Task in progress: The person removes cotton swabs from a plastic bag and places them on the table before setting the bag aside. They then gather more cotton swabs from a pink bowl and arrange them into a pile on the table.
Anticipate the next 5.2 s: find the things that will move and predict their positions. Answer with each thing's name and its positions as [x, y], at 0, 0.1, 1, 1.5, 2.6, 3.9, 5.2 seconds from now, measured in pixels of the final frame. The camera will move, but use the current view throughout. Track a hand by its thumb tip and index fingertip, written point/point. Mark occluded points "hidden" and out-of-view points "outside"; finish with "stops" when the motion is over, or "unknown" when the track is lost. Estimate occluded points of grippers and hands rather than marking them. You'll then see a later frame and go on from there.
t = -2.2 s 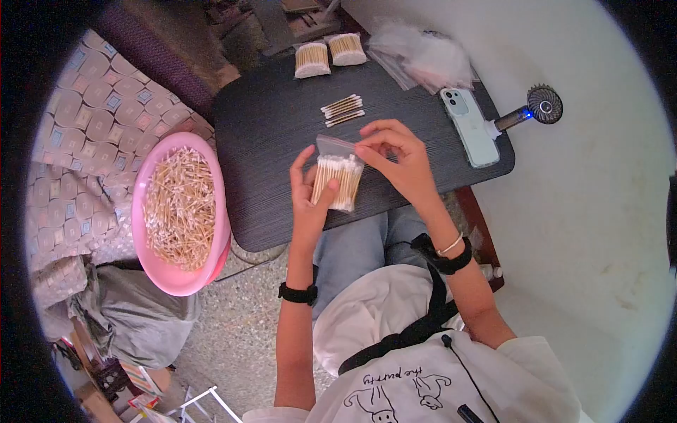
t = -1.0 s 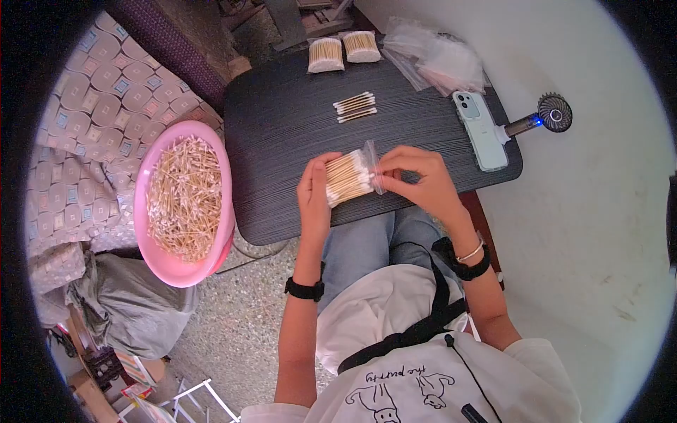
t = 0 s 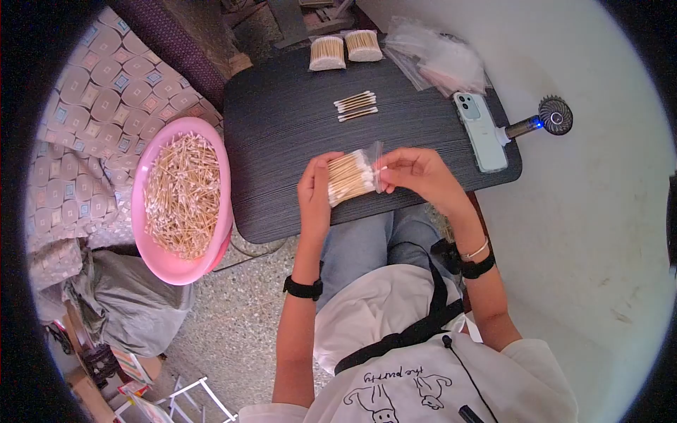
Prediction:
clear zip bag of cotton swabs: [352, 176] [354, 176] [358, 178] [356, 179] [344, 169] [346, 163] [356, 185]
left hand: [323, 161]/[340, 158] [324, 161]/[341, 159] [327, 163]/[342, 162] [326, 162]/[342, 161] [336, 171]/[327, 147] [335, 173]/[323, 146] [344, 174]/[344, 156]
right hand: [385, 173]/[378, 170] [384, 178]/[378, 172] [386, 171]/[388, 185] [387, 181]/[382, 183] [376, 170]/[371, 174] [373, 161]/[374, 143] [360, 166]/[361, 154]

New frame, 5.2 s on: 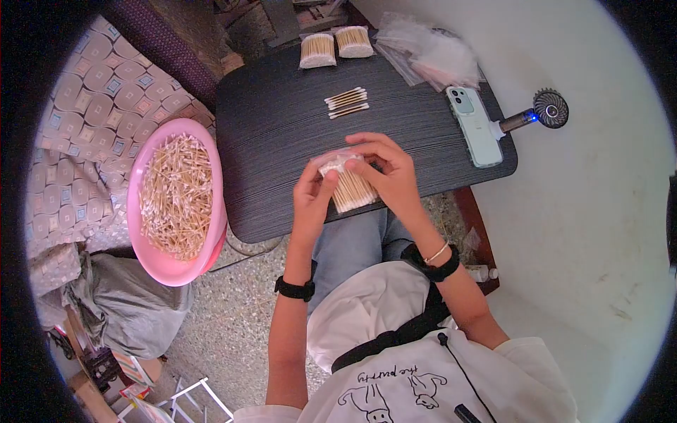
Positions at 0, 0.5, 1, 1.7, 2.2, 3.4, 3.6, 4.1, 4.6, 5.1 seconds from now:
clear zip bag of cotton swabs: [347, 182] [335, 163] [335, 168] [339, 172] [340, 172] [333, 175] [331, 178] [335, 180] [339, 174] [345, 175]
left hand: [334, 172]/[335, 153] [334, 169]/[329, 146] [332, 169]/[337, 154] [326, 164]/[338, 157] [337, 164]/[339, 153] [322, 160]/[326, 150] [319, 161]/[326, 153] [324, 158]/[333, 154] [315, 161]/[318, 150] [322, 164]/[321, 163]
right hand: [350, 163]/[351, 151] [349, 159]/[345, 146] [345, 163]/[346, 160] [345, 159]/[349, 162] [337, 162]/[344, 157] [342, 168]/[342, 151] [339, 168]/[343, 159] [337, 170]/[337, 160] [344, 157]/[346, 140] [347, 156]/[355, 135]

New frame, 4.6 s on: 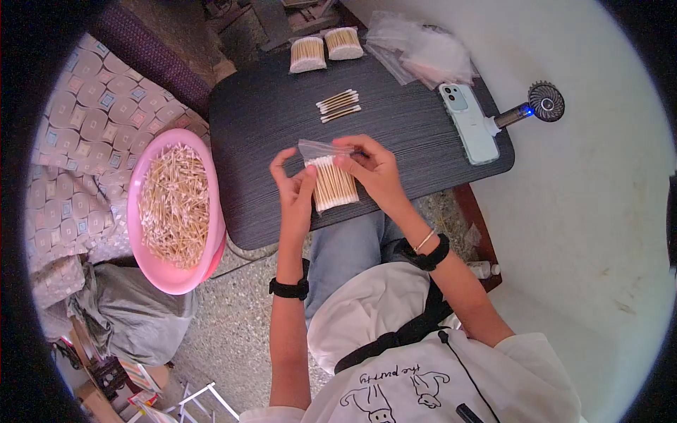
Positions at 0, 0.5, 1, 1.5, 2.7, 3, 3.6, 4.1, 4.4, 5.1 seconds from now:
clear zip bag of cotton swabs: [332, 179] [338, 179] [340, 174] [342, 168] [340, 163] [338, 161] [335, 159] [338, 162] [337, 162] [331, 170]
left hand: [308, 166]/[310, 155] [314, 170]/[314, 169] [335, 184]/[326, 156] [345, 190]/[328, 146] [340, 178]/[320, 139] [338, 176]/[317, 141] [337, 182]/[320, 148] [330, 172]/[324, 152] [330, 170]/[316, 145] [318, 170]/[309, 154]
right hand: [336, 162]/[337, 144] [339, 160]/[347, 138] [349, 146]/[347, 136] [353, 143]/[352, 131] [356, 145]/[354, 134] [354, 145]/[353, 130] [352, 145]/[342, 128] [354, 142]/[343, 125] [353, 142]/[342, 127] [339, 155]/[331, 142]

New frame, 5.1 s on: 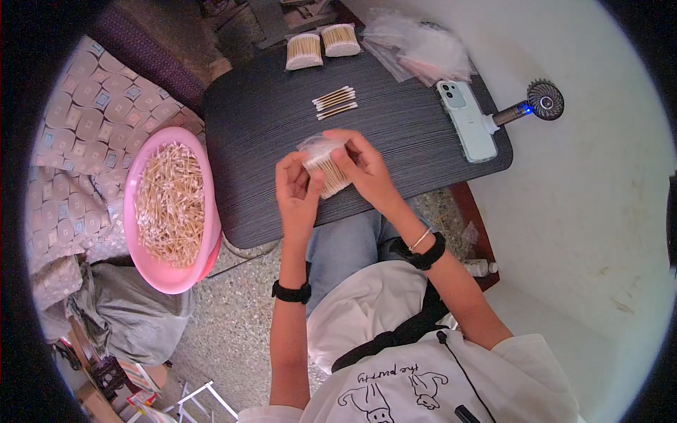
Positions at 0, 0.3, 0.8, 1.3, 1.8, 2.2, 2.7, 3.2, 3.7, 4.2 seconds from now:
clear zip bag of cotton swabs: [327, 168] [319, 172] [321, 176] [305, 169] [302, 169] [302, 168] [305, 169] [314, 176] [325, 169] [326, 166]
left hand: [314, 168]/[304, 152] [300, 165]/[293, 147] [298, 164]/[304, 150] [279, 165]/[287, 149] [275, 165]/[284, 149] [277, 167]/[284, 151] [279, 165]/[287, 150] [285, 163]/[298, 145] [336, 190]/[317, 146] [324, 182]/[313, 145]
right hand: [335, 153]/[327, 139] [332, 161]/[330, 148] [331, 164]/[335, 160] [326, 182]/[316, 143] [326, 180]/[314, 147] [326, 188]/[317, 151] [328, 188]/[321, 155] [322, 171]/[319, 155] [335, 171]/[328, 153] [345, 146]/[350, 131]

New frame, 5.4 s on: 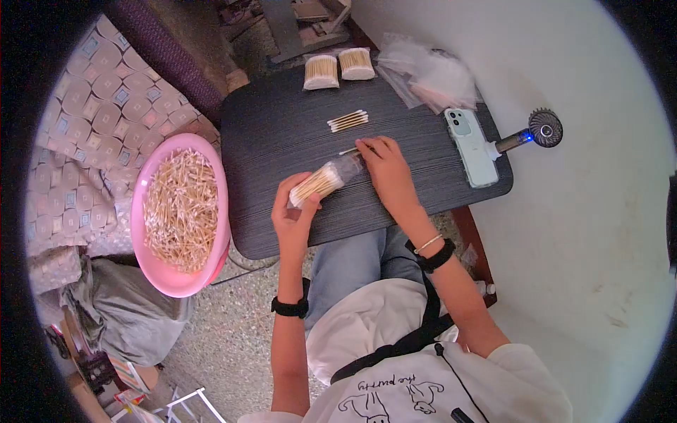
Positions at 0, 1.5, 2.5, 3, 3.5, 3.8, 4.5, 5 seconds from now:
clear zip bag of cotton swabs: [322, 183] [320, 188] [317, 189] [319, 192] [325, 198] [327, 201] [327, 205] [324, 198]
small bunch of cotton swabs: [352, 150] [348, 208] [351, 212] [343, 213] stops
left hand: [316, 193]/[307, 175] [355, 217]/[342, 186] [344, 206]/[344, 197] [302, 178]/[290, 159] [323, 189]/[315, 170] [331, 196]/[321, 177] [342, 206]/[325, 182] [332, 199]/[301, 170]
right hand: [371, 162]/[361, 142] [359, 211]/[348, 220] [358, 213]/[343, 219] [351, 216]/[338, 225] [360, 215]/[347, 224] [354, 217]/[346, 224] [354, 213]/[351, 215] [358, 213]/[356, 219]

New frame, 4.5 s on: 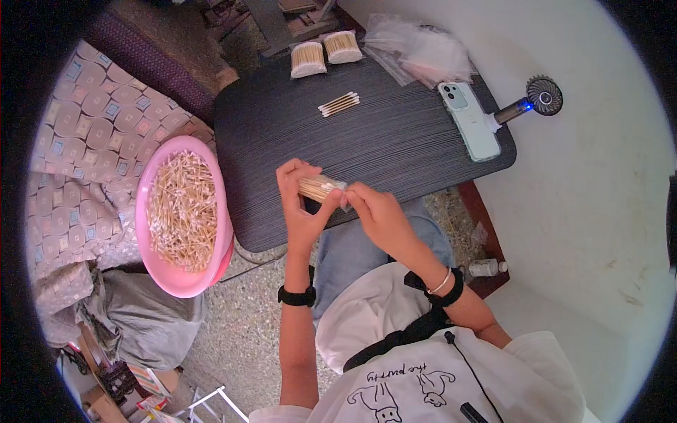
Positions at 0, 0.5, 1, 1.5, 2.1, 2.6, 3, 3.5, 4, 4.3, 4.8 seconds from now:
clear zip bag of cotton swabs: [323, 190] [319, 183] [317, 182] [315, 181] [314, 175] [311, 173] [325, 173] [327, 176] [340, 169] [343, 162] [329, 179]
left hand: [338, 190]/[318, 167] [327, 183]/[293, 158] [311, 180]/[290, 160] [304, 177]/[289, 159] [318, 177]/[289, 158] [324, 179]/[288, 157] [329, 181]/[314, 161] [328, 178]/[319, 163] [329, 180]/[324, 152] [344, 191]/[331, 156] [339, 189]/[318, 155]
right hand: [350, 196]/[349, 198] [354, 196]/[353, 202] [348, 190]/[347, 195] [346, 187]/[343, 188] [341, 198]/[338, 178] [341, 190]/[337, 167] [349, 178]/[353, 167] [347, 175]/[350, 163] [363, 163]/[362, 152] [361, 158]/[365, 136] [338, 178]/[331, 152]

